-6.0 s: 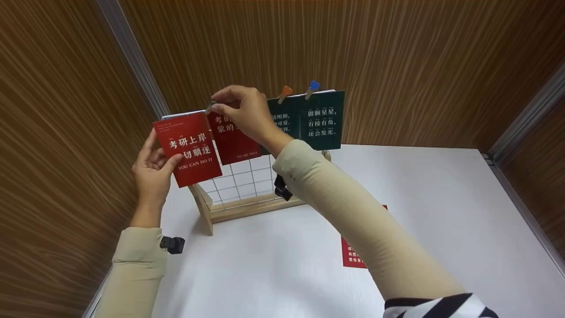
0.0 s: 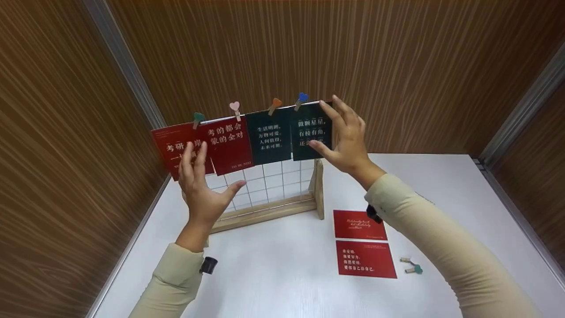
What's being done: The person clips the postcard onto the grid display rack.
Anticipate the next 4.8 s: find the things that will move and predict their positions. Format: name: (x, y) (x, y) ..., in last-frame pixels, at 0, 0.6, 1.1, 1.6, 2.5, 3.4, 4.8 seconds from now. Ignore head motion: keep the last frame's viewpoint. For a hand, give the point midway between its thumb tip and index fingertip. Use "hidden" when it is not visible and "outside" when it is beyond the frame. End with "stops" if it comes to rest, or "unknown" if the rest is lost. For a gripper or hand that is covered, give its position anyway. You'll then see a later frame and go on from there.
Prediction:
left hand: (230, 160) (262, 172) (290, 188) (313, 204) (337, 224) (350, 240) (353, 252)
right hand: (319, 121) (348, 128) (369, 147) (383, 166) (402, 194) (408, 222) (408, 258)

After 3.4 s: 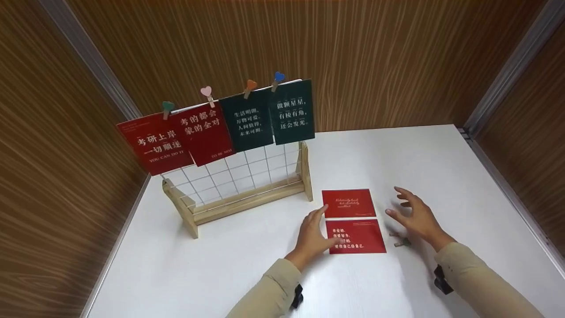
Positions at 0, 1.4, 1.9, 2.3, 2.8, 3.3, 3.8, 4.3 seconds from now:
wooden clip with pale gray heart: (395, 234) (395, 234) (394, 233) (394, 232) (393, 231) (394, 229) (391, 206) (375, 192)
left hand: (339, 219) (343, 231) (342, 230) (343, 230) (343, 228) (336, 223) (333, 223) (330, 220)
right hand: (395, 197) (396, 232) (397, 233) (397, 231) (398, 231) (398, 226) (395, 207) (378, 191)

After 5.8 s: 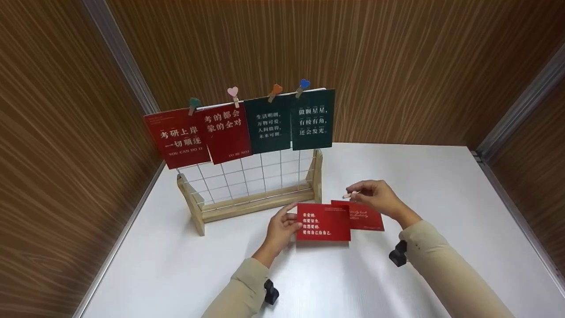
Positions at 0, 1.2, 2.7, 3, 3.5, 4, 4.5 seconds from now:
red postcard with four lines of white Chinese text: (323, 222) (279, 209) (240, 192) (237, 190) (232, 190) (226, 189) (223, 189)
wooden clip with pale gray heart: (349, 195) (310, 191) (266, 177) (261, 174) (254, 170) (251, 166) (249, 163)
left hand: (304, 211) (259, 202) (218, 187) (215, 186) (208, 185) (202, 185) (200, 185)
right hand: (354, 193) (316, 190) (274, 171) (269, 169) (263, 165) (260, 161) (257, 159)

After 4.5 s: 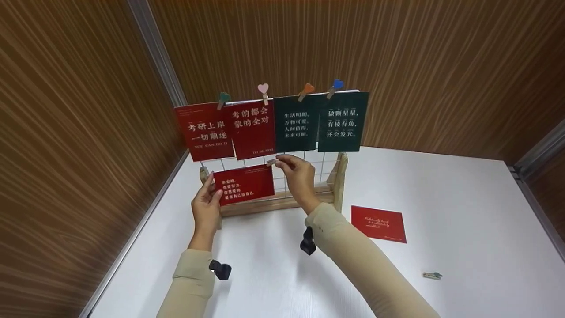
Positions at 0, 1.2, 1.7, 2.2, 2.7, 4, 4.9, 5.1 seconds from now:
left hand: (221, 179) (222, 179) (220, 182) (219, 185) (226, 190) (284, 203) (323, 207) (330, 209)
right hand: (281, 158) (275, 160) (277, 160) (285, 163) (291, 168) (327, 194) (360, 203) (367, 206)

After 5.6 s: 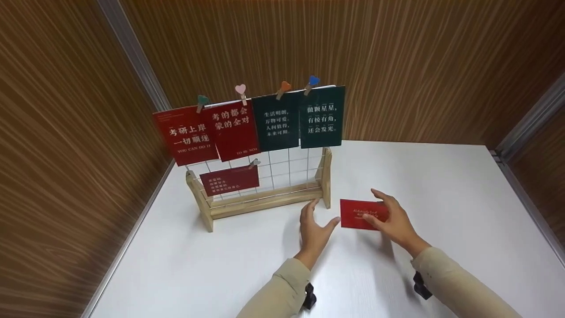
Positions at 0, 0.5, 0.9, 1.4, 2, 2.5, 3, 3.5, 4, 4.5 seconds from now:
red postcard with cursive script: (365, 215) (365, 215) (365, 215) (365, 215) (367, 215) (367, 215) (367, 218) (367, 221) (370, 225) (369, 226)
left hand: (333, 206) (347, 209) (354, 208) (355, 207) (353, 207) (351, 209) (348, 210) (349, 213) stops
right hand: (372, 201) (391, 204) (401, 210) (411, 221) (423, 236) (423, 247) (423, 255) (424, 258) stops

